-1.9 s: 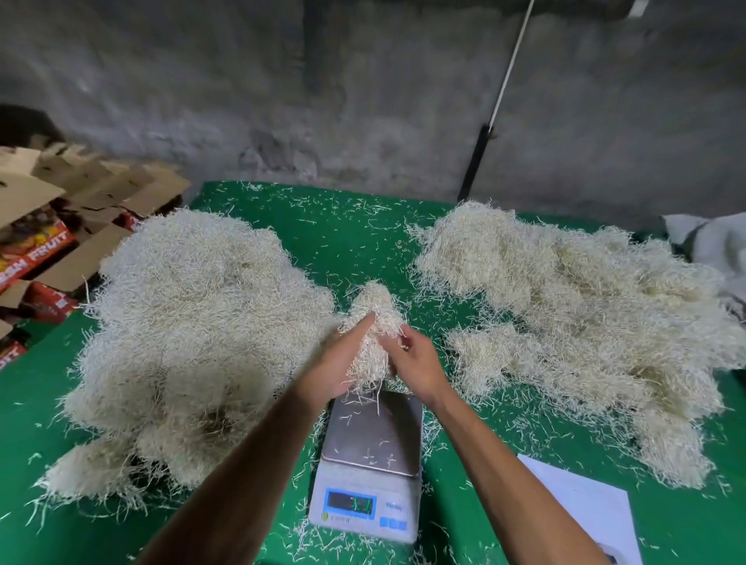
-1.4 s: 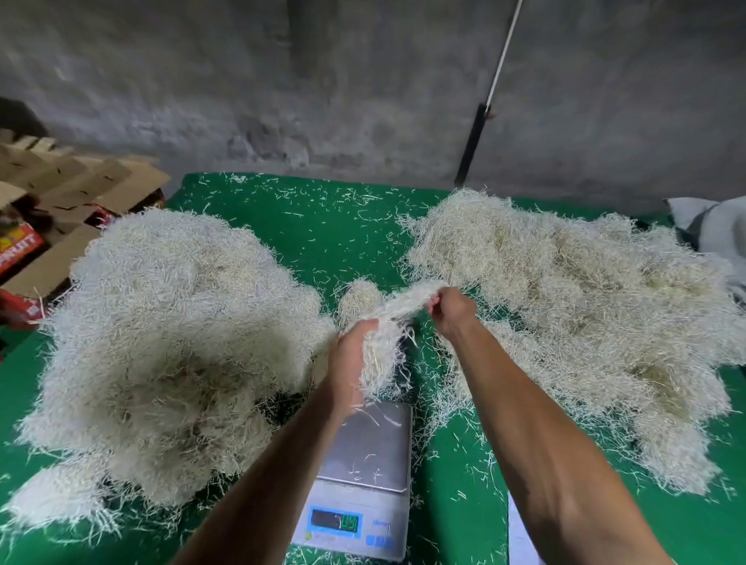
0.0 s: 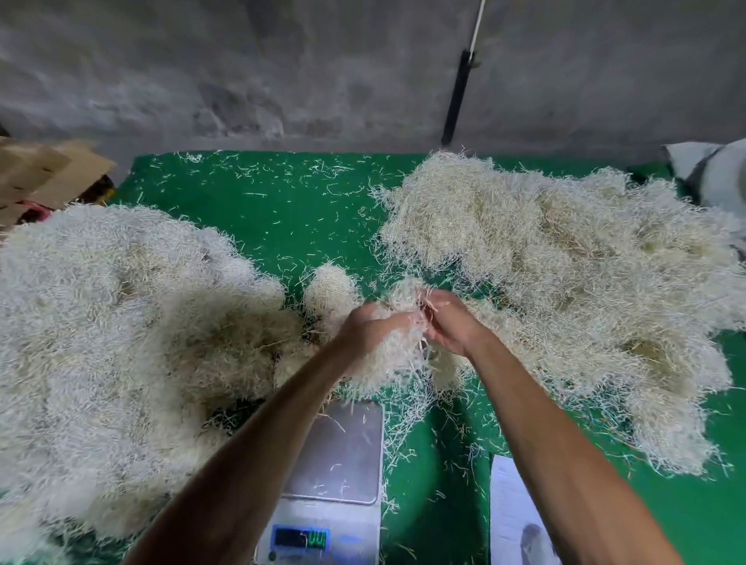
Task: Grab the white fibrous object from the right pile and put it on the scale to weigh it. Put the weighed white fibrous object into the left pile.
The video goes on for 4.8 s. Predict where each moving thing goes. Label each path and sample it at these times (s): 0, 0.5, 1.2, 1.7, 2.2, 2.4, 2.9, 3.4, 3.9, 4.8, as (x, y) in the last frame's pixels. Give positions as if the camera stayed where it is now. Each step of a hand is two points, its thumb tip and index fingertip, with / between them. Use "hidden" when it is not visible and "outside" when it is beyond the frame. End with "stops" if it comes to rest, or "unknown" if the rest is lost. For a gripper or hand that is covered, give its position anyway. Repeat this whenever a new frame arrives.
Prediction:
white fibrous clump: (388, 347) (336, 361) (324, 429) (321, 436) (321, 436) (321, 436) (321, 436) (278, 382) (266, 326) (285, 330)
left hand: (414, 319)/(394, 323) (334, 329)/(332, 331) (260, 407)/(282, 412) (234, 542)/(242, 532) (238, 546)/(246, 538) (238, 547)/(246, 539) (248, 471)/(256, 470) (262, 400)/(266, 377) (234, 311)/(275, 315) (251, 300)/(295, 319)
right hand: (427, 298)/(421, 308) (491, 283)/(490, 282) (312, 438)/(341, 391) (395, 563)/(406, 515) (395, 562)/(408, 516) (394, 562)/(408, 517) (328, 398)/(342, 381) (236, 377)/(252, 375) (226, 369)/(260, 311) (250, 331)/(269, 287)

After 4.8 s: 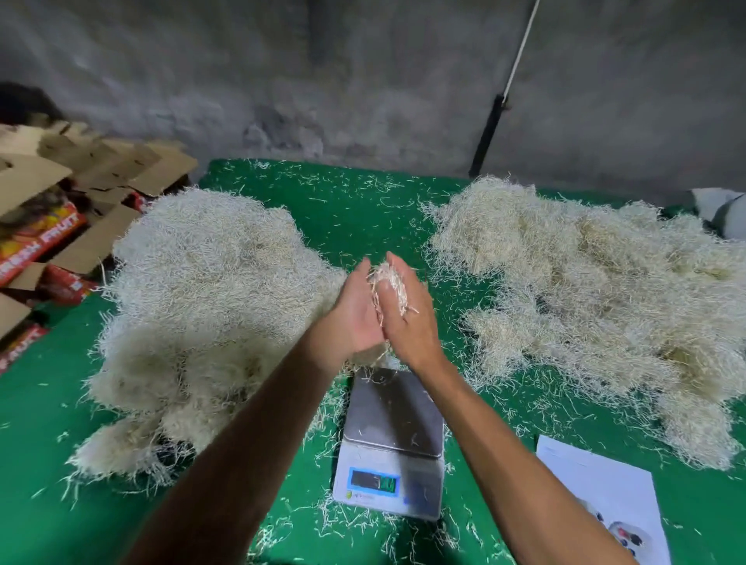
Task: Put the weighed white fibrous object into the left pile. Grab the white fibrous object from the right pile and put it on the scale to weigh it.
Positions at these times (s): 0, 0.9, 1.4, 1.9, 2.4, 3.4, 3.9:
white fibrous clump: (387, 294) (302, 263) hidden hidden hidden hidden hidden
white fibrous clump: (499, 340) hidden hidden (474, 305) (492, 259) (456, 175) (468, 249)
left hand: (380, 260)/(405, 281) (299, 281)/(312, 291) (460, 306)/(465, 318) (463, 296)/(452, 300) (482, 272)/(471, 254) (469, 173)/(441, 184) (475, 248)/(445, 225)
right hand: (383, 281)/(393, 252) (298, 240)/(304, 248) (469, 304)/(469, 299) (514, 306)/(502, 310) (507, 274)/(511, 268) (579, 223)/(570, 243) (595, 211)/(592, 219)

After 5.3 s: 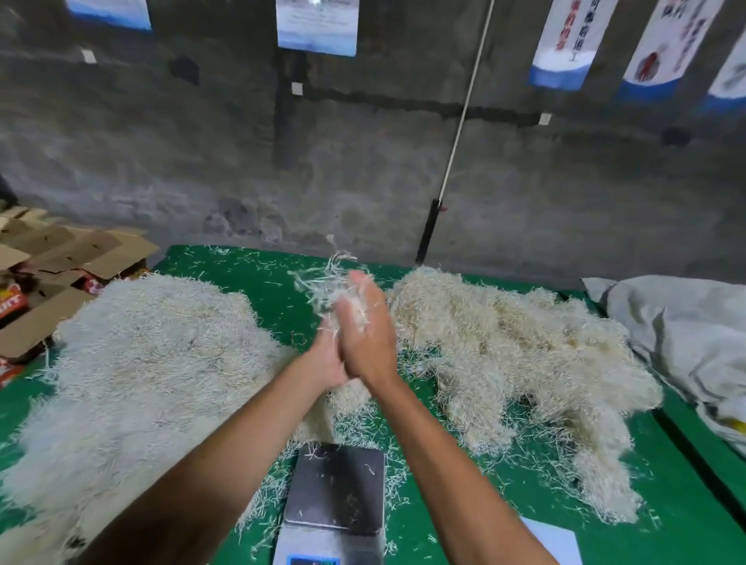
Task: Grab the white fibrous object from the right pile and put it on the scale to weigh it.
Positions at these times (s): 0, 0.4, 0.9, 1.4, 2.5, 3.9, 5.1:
white fibrous clump: (338, 297) (328, 372) (346, 474) (346, 474) (316, 478) (385, 434) (328, 475)
left hand: (339, 313)/(369, 332) (321, 348)/(332, 357) (246, 544)/(255, 556) outside (296, 478)/(303, 451) (232, 456)/(236, 444) (154, 488)/(149, 497)
right hand: (343, 296)/(337, 285) (335, 389)/(346, 341) (410, 508)/(400, 510) outside/(409, 553) (334, 488)/(330, 454) (364, 418)/(374, 423) (341, 462)/(342, 458)

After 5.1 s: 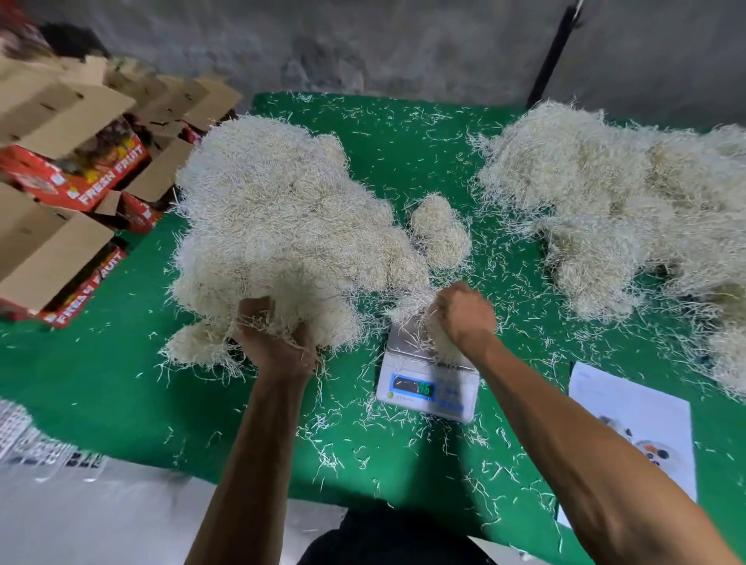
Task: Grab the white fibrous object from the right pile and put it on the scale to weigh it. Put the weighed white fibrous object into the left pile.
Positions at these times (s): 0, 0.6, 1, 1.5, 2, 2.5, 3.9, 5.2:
white fibrous clump: (429, 317) (447, 321) (447, 321) (447, 321) (428, 314) (400, 277) (405, 188) (423, 154)
left hand: (284, 302)/(281, 309) (330, 282)/(348, 287) (372, 255)/(406, 284) (364, 302)/(376, 308) (419, 300)/(418, 304) (387, 263)/(407, 275) (410, 150)/(395, 172) (406, 225)/(414, 239)
right hand: (442, 307)/(443, 304) (382, 249)/(375, 246) (401, 294)/(395, 269) (562, 206)/(581, 214) (436, 301)/(447, 303) (390, 285)/(390, 272) (432, 233)/(472, 232) (415, 235)/(422, 209)

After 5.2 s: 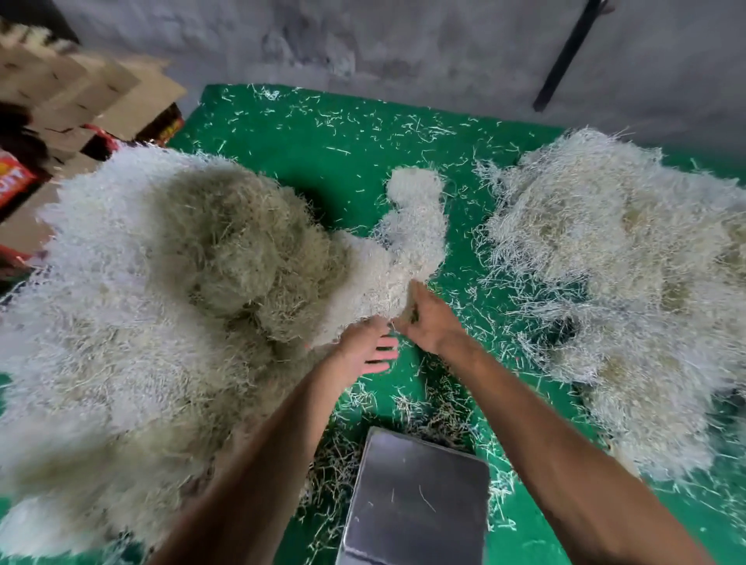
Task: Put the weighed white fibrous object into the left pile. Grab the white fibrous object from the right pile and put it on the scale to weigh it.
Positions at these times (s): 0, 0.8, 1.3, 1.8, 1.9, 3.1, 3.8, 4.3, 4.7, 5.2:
white fibrous clump: (647, 408) (645, 373) (589, 319) (689, 262) (690, 244) (547, 208) (537, 280) (525, 373) (478, 430) (451, 461)
left hand: (384, 317)/(396, 334) (582, 342)/(555, 350) (572, 300)/(555, 295) (690, 303)/(637, 206) (635, 270)/(620, 200) (521, 243)/(486, 206) (557, 289)/(506, 239) (622, 385)/(487, 285) (415, 466)/(403, 402) (364, 502)/(353, 507)
right hand: (397, 327)/(410, 286) (582, 376)/(621, 346) (593, 344)/(632, 325) (672, 302)/(696, 299) (676, 297)/(712, 301) outside (656, 310)/(658, 293) (642, 368)/(632, 317) (650, 402)/(636, 389) (554, 456)/(541, 425)

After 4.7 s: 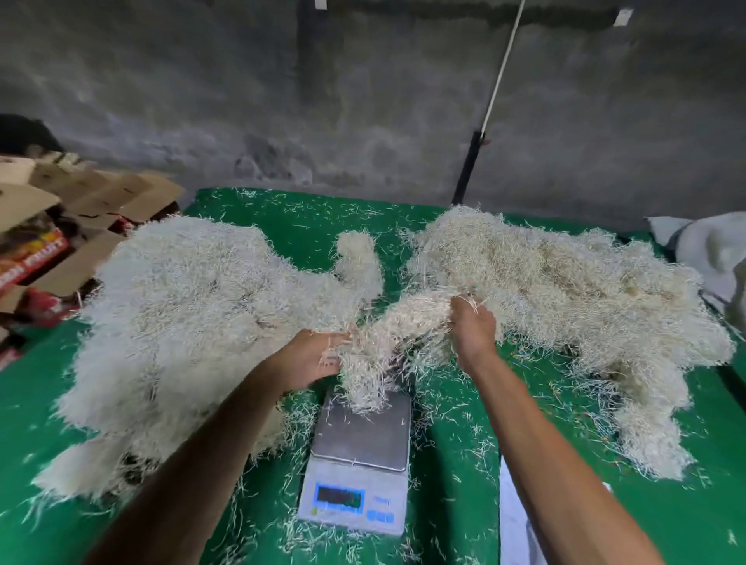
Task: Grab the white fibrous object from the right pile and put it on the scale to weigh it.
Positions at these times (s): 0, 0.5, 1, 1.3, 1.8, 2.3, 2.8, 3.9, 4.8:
white fibrous clump: (385, 340) (375, 368) (365, 432) (350, 433) (353, 427) (362, 430) (350, 432) (375, 423) (358, 439)
left hand: (347, 343)/(341, 323) (323, 399)/(316, 399) (277, 456)/(272, 462) (303, 424)/(298, 384) (317, 387)/(302, 361) (341, 448)/(307, 445) (305, 461)/(303, 419) (303, 416)/(298, 435) (210, 424)/(222, 443)
right hand: (455, 300)/(458, 305) (414, 329)/(418, 334) (436, 432)/(450, 443) (353, 415)/(353, 400) (390, 361)/(399, 368) (411, 366)/(408, 360) (397, 399)/(389, 404) (322, 418)/(321, 408) (311, 410)/(329, 373)

